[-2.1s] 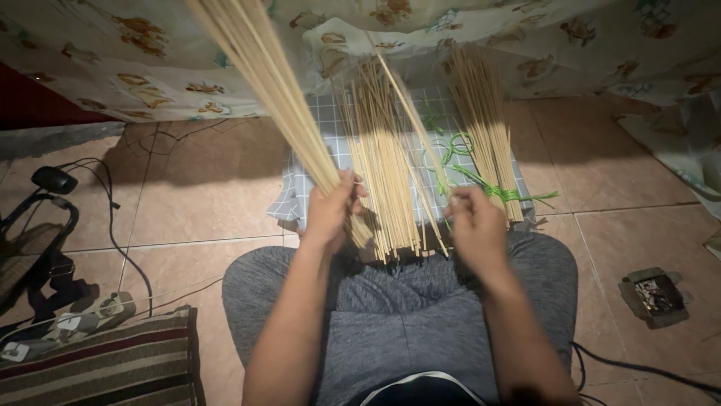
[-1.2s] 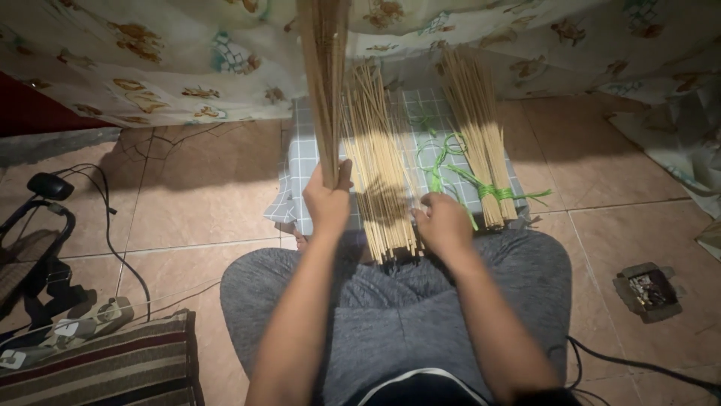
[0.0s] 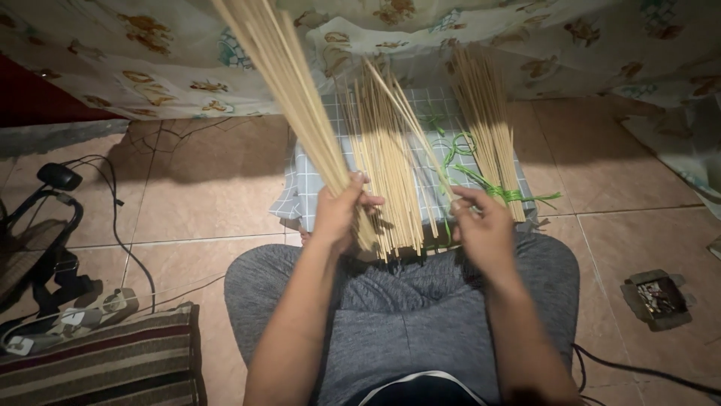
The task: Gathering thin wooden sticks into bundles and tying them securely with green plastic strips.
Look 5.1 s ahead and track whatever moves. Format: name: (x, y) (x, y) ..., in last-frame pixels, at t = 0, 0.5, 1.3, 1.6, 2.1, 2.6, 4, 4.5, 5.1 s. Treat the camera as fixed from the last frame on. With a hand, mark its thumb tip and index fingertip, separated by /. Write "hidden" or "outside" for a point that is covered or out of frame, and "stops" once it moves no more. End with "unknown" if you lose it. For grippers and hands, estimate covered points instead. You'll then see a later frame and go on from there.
bundle of thin wooden sticks: (302, 107) (322, 111) (349, 120) (345, 123) (366, 129) (370, 130) (307, 109) (309, 97) (408, 107)
tangled green plastic strip: (461, 145) (461, 145) (461, 145) (461, 145) (461, 145) (461, 145) (461, 145) (461, 145) (438, 157)
left hand: (359, 173)/(363, 179) (388, 185)/(388, 183) (393, 186)/(389, 187) (390, 185)/(389, 189) (397, 192)/(396, 190) (391, 194)/(388, 196) (354, 168)/(354, 176) (349, 164)/(349, 167) (440, 172)/(424, 173)
right hand: (457, 207)/(454, 190) (385, 213)/(387, 208) (382, 227)/(386, 218) (386, 222)/(386, 214) (387, 222)/(388, 223) (389, 221)/(385, 213) (398, 203)/(417, 176) (456, 192)/(457, 188) (467, 162)/(458, 146)

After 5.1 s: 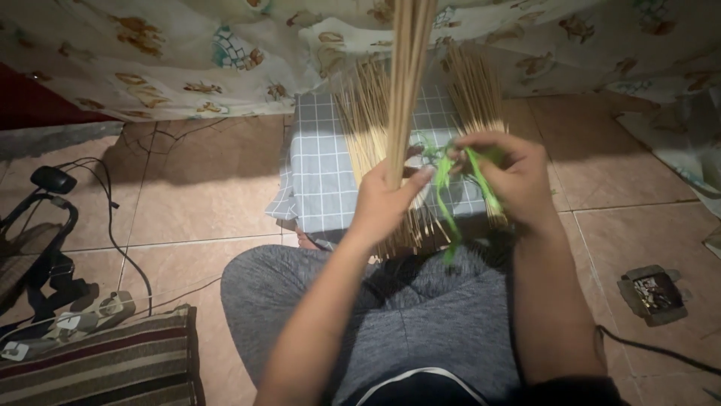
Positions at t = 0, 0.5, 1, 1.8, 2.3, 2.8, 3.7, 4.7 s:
bundle of thin wooden sticks: (403, 101) (352, 106) (322, 108) (295, 117) (303, 123) (360, 118) (357, 115) (336, 122)
long green plastic strip: (451, 180) (466, 129) (482, 124) (509, 154) (511, 167) (480, 183) (395, 191) (390, 235)
tangled green plastic strip: (434, 152) (430, 154) (399, 158) stops
left hand: (436, 167)/(420, 169) (394, 178)/(393, 165) (381, 169)/(372, 154) (347, 193)/(348, 182) (345, 197)/(346, 184) (354, 212)/(356, 189) (367, 216)/(361, 193) (368, 192)/(365, 187)
right hand: (463, 157)/(454, 141) (568, 91)/(575, 75) (572, 84)/(574, 75) (712, 119)/(708, 112) unknown

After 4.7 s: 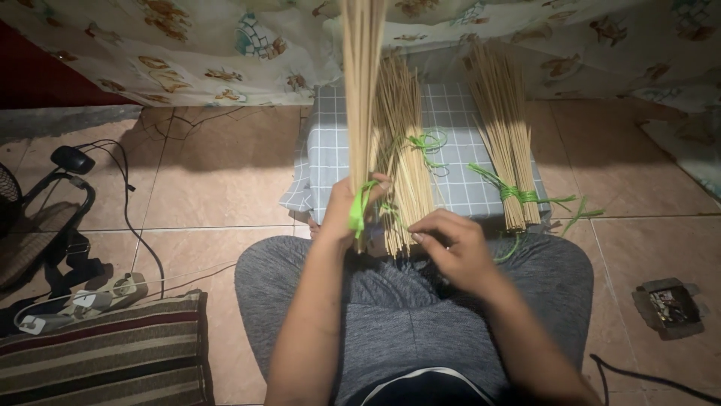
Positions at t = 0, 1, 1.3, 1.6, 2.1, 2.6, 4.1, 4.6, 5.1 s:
bundle of thin wooden sticks: (360, 113) (362, 115) (409, 117) (434, 117) (393, 110) (399, 106) (315, 108) (344, 101) (273, 209)
long green plastic strip: (411, 229) (451, 278) (520, 257) (512, 236) (467, 221) (451, 183) (472, 219) (440, 203) (411, 203)
left hand: (389, 186)/(385, 180) (390, 190)/(394, 190) (403, 210)/(404, 207) (400, 210)/(397, 199) (408, 195)/(405, 180) (408, 205)/(404, 201) (398, 162)/(424, 181) (440, 214)/(393, 166) (380, 230)/(381, 230)
right hand: (416, 234)/(410, 231) (456, 281)/(445, 280) (539, 248)/(529, 238) (525, 228)/(521, 220) (487, 206)/(478, 186) (512, 178)/(505, 157) (400, 235)/(398, 225) (416, 239)/(414, 235) (431, 259)/(422, 229)

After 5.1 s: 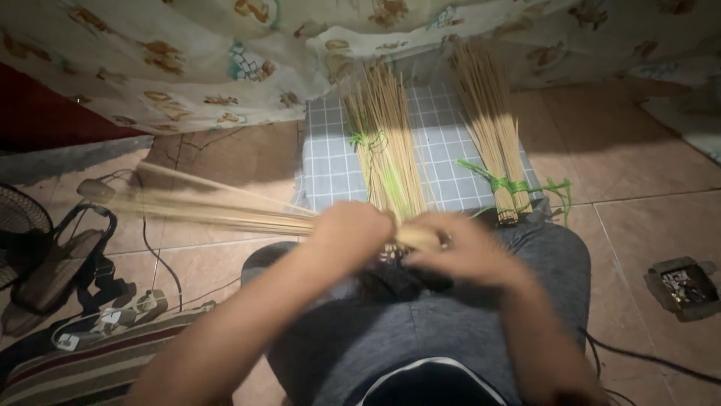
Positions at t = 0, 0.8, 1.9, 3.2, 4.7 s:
bundle of thin wooden sticks: (265, 219) (317, 241) (211, 225) (213, 250) (264, 269)
long green plastic strip: (397, 203) (435, 213) (430, 218) (423, 208) (455, 281)
left hand: (369, 231)/(370, 232) (393, 255)/(397, 239) (397, 218)/(373, 208) (381, 209)/(372, 212) (414, 268)/(401, 266)
right hand: (419, 256)/(410, 227) (441, 210)/(426, 198) (492, 287)/(472, 266) (453, 312)/(455, 312) (468, 221)/(458, 221)

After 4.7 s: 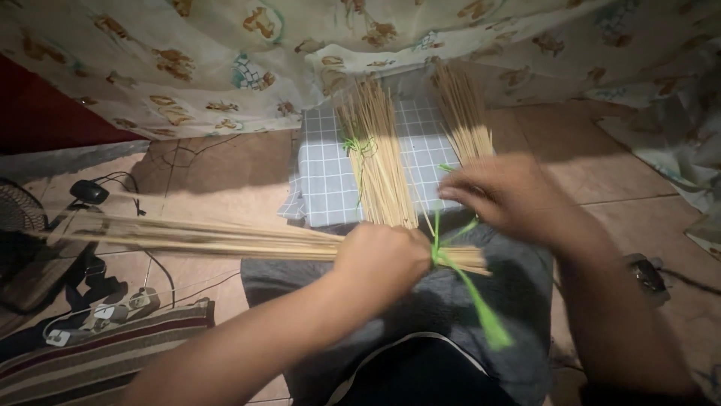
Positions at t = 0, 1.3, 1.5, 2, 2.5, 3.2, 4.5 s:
bundle of thin wooden sticks: (276, 242) (246, 259) (217, 254) (358, 255) (385, 285) (396, 289) (384, 292)
long green plastic strip: (442, 255) (408, 228) (397, 228) (399, 222) (409, 220) (422, 215) (409, 255)
left hand: (407, 245)/(396, 244) (365, 222)/(368, 234) (357, 216)/(358, 224) (414, 238)/(393, 213) (422, 215)/(421, 211) (416, 214)/(415, 206) (404, 224)/(411, 229)
right hand: (453, 203)/(445, 204) (418, 252)/(407, 248) (434, 300)/(429, 293) (413, 251)/(412, 249) (417, 246)/(421, 256) (435, 230)/(427, 210) (425, 233)/(420, 236)

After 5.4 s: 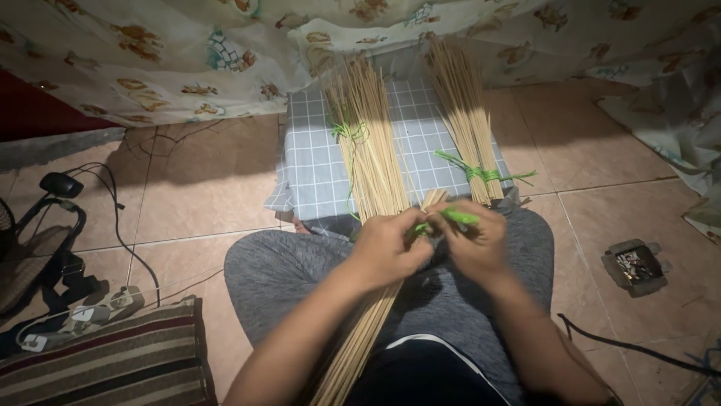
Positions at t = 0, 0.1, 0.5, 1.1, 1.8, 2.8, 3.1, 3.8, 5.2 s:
bundle of thin wooden sticks: (377, 304) (377, 302) (379, 302) (375, 299) (379, 306) (377, 303) (374, 305) (363, 302) (516, 139)
long green plastic strip: (434, 223) (436, 220) (429, 206) (419, 203) (417, 240) (415, 235) (418, 234) (398, 233) (540, 240)
left hand: (427, 242)/(428, 226) (427, 235)/(427, 221) (418, 218)/(422, 208) (409, 216)/(410, 207) (411, 237)/(414, 239) (414, 226)/(417, 230) (415, 225)/(416, 227) (387, 217)/(382, 219) (302, 201)/(294, 191)
right hand: (427, 215)/(426, 216) (429, 210)/(426, 216) (423, 198)/(421, 213) (421, 221)/(438, 178) (435, 236)/(435, 236) (421, 230)/(420, 227) (428, 230)/(422, 241) (428, 240)/(423, 251) (519, 194)/(534, 168)

